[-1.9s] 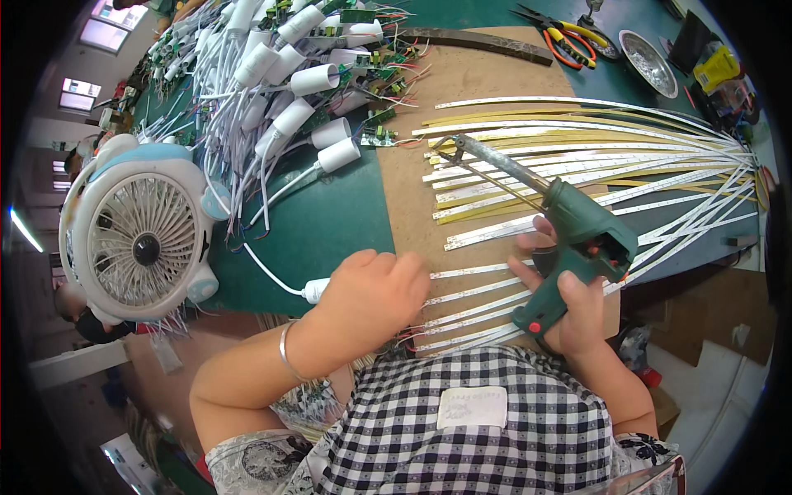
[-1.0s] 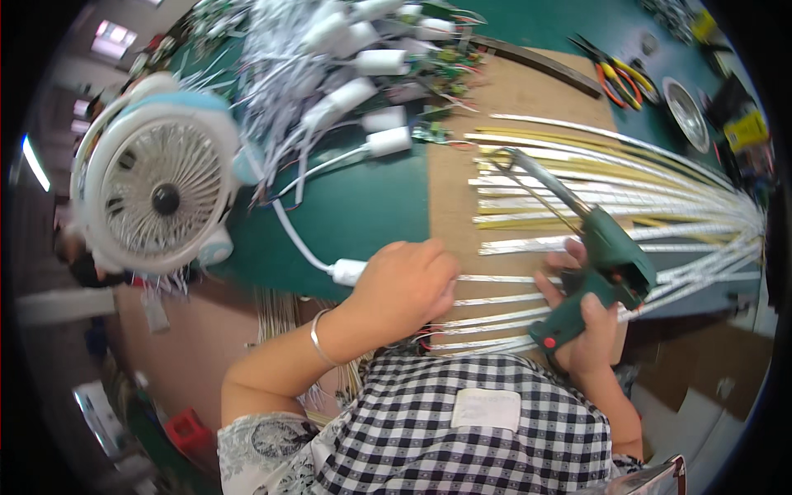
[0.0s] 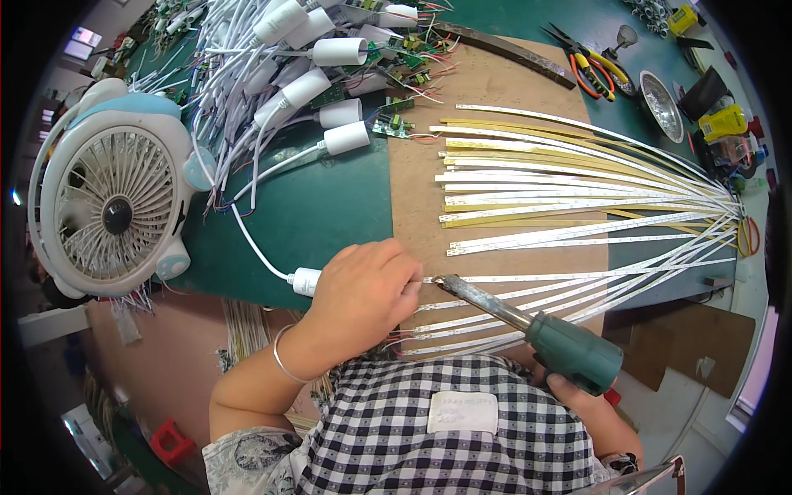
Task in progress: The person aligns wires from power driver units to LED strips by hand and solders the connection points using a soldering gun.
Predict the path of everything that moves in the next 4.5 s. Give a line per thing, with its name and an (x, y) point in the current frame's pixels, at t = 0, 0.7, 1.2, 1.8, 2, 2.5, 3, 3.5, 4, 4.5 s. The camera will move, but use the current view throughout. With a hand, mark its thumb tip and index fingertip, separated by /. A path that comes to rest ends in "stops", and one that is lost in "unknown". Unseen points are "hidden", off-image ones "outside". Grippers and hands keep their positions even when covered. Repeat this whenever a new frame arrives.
green soldering gun: (563, 346) (560, 345) (560, 345) (598, 333) (647, 303) (684, 253) (685, 248) stops
white power driver unit with cable: (308, 282) (307, 282) (307, 280) (307, 280) (306, 279) (302, 277) (307, 278) (306, 278) (306, 278) (316, 311)
white LED strip: (557, 276) (558, 274) (560, 275) (561, 274) (557, 275) (556, 272) (557, 274) (560, 273) (560, 274) (556, 292)
left hand: (410, 286)/(410, 279) (410, 282)/(409, 277) (413, 282)/(410, 280) (412, 283)/(411, 278) (408, 284)/(409, 279) (403, 277)/(402, 274) (406, 281)/(405, 279) (407, 280)/(408, 275) (408, 278)/(409, 273) (406, 377)/(413, 290)
right hand: (536, 379)/(543, 336) (533, 376)/(538, 337) (536, 378)/(543, 338) (569, 369)/(561, 333) (632, 342)/(621, 292) (677, 273)/(662, 242) stops

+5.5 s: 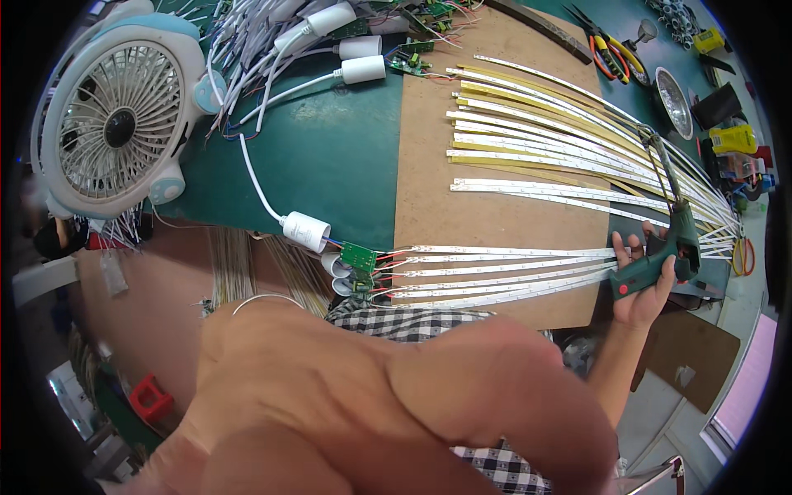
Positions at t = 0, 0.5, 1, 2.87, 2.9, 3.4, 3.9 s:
green soldering gun: (681, 235) (679, 237) (677, 244) (676, 227) (676, 230) (644, 214) (634, 218)
white power driver unit with cable: (307, 231) (307, 231) (307, 231) (307, 231) (307, 231) (333, 163) (333, 154)
white power driver unit with cable: (363, 69) (363, 69) (363, 69) (348, 47) (349, 47) (388, 129) (388, 129)
white LED strip: (563, 192) (563, 192) (574, 196) (582, 217) stops
right hand: (673, 258)/(660, 227) (671, 261)/(659, 228) (669, 265)/(658, 232) (666, 259)/(653, 223) (665, 259)/(653, 223) (635, 255)/(613, 210) (625, 252)/(603, 211)

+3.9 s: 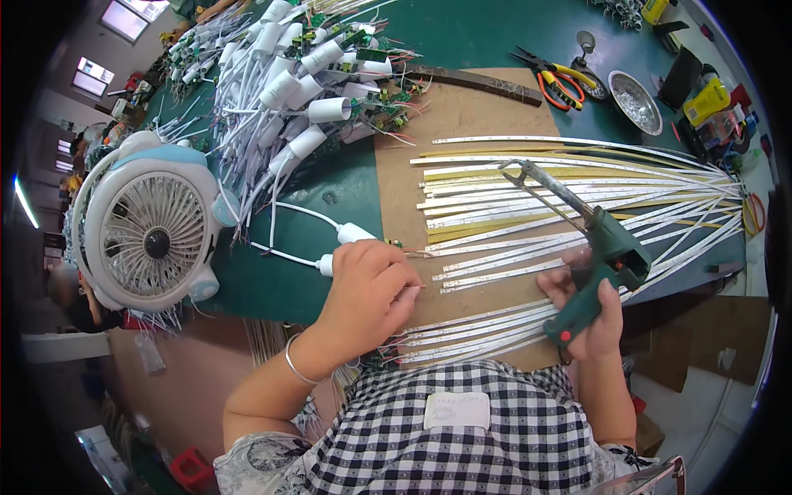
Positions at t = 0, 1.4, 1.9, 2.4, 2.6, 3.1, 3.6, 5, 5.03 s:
green soldering gun: (611, 244) (593, 334) (564, 357) (561, 357) (562, 358) (558, 359) (551, 357) (571, 357) (571, 358)
white power driver unit with cable: (328, 265) (344, 273) stops
left hand: (411, 290)/(413, 284) (425, 298)/(429, 294) (423, 297)/(423, 298) (426, 296)/(426, 294) (426, 296)/(427, 293) (427, 296)/(426, 295) (427, 298)/(429, 293) (428, 302)/(429, 299) (428, 303)/(428, 300)
right hand: (606, 280)/(582, 246) (579, 370)/(561, 328) (541, 381)/(539, 360) (538, 385)/(536, 367) (538, 385)/(538, 366) (536, 389)/(537, 365) (533, 388)/(533, 363) (549, 382)/(547, 364) (549, 382)/(547, 364)

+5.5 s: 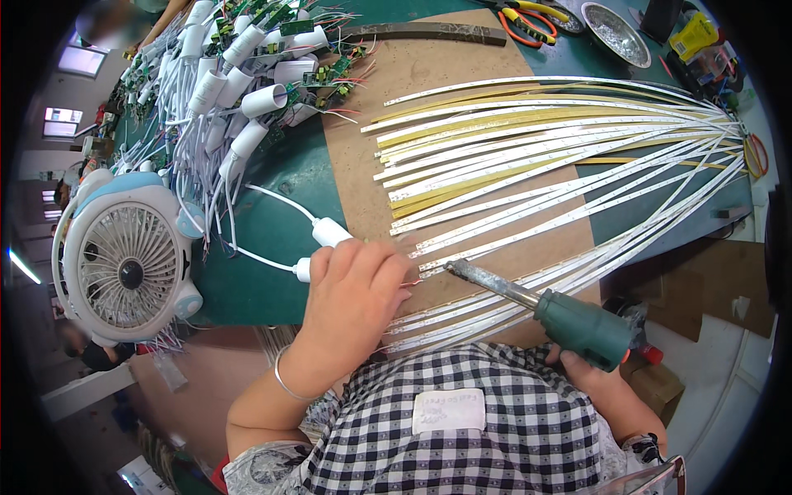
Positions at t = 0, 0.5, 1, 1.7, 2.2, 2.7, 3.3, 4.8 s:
green soldering gun: (575, 324) (576, 320) (577, 318) (576, 318) (576, 323) (556, 334) (575, 335) (568, 334)
left hand: (399, 294)/(402, 281) (408, 298)/(418, 284) (406, 296)/(414, 283) (404, 280)/(406, 277) stops
right hand: (553, 358)/(556, 314) (558, 348)/(554, 319) (559, 348)/(559, 307) (559, 349)/(559, 308) (557, 356)/(556, 312) (539, 363)/(535, 333) (551, 361)/(545, 338) (546, 362)/(544, 336)

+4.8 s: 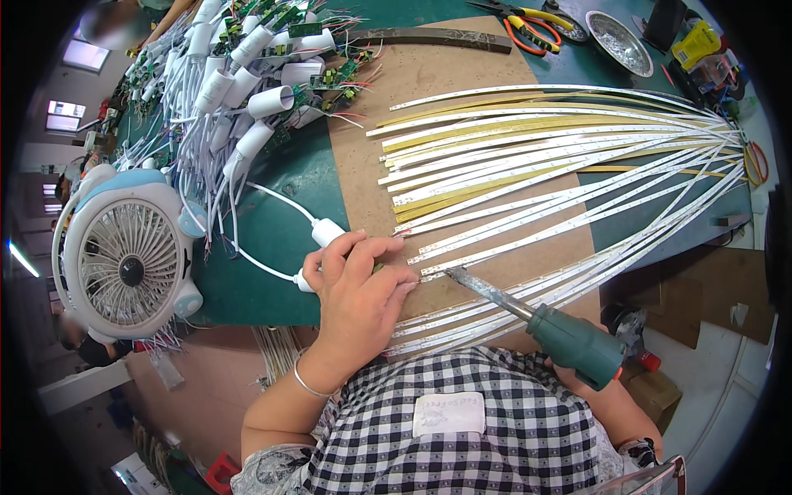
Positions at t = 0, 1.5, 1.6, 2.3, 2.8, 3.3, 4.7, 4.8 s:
green soldering gun: (567, 339) (553, 342) (553, 342) (581, 328) (586, 324) (565, 331) (611, 298) (608, 252)
left hand: (403, 287)/(406, 281) (409, 282)/(408, 281) (408, 281)/(408, 280) (409, 280)/(408, 279) (409, 278)/(406, 280) (409, 279)/(407, 281) (414, 300)/(413, 298) (415, 299)/(413, 298)
right hand: (545, 367)/(543, 341) (535, 371)/(538, 332) (536, 371)/(539, 331) (554, 360)/(550, 327) (564, 362)/(561, 309) (544, 366)/(543, 338) (593, 339)/(583, 289) (594, 309)/(581, 250)

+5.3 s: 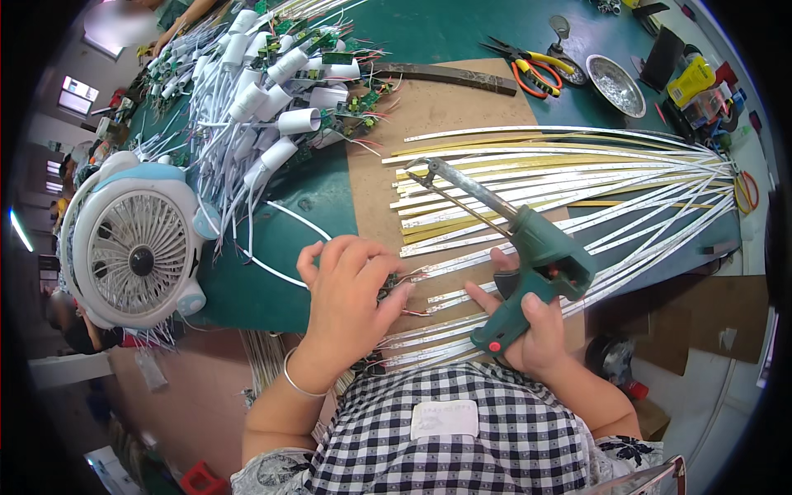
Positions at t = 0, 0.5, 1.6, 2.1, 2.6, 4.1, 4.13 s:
green soldering gun: (542, 247) (542, 250) (539, 251) (539, 251) (539, 250) (551, 247) (562, 249)
white power driver unit with cable: (340, 250) (345, 254) (346, 262) (345, 263) stops
white LED strip: (470, 299) (470, 299) (476, 317) stops
left hand: (404, 294)/(402, 278) (413, 279)/(413, 273) (409, 305)/(418, 300) stops
right hand: (524, 297)/(522, 243) (521, 298)/(518, 244) (518, 295)/(509, 247) (518, 295)/(507, 248) (519, 296)/(508, 248) (538, 292)/(527, 247) (546, 293)/(533, 248)

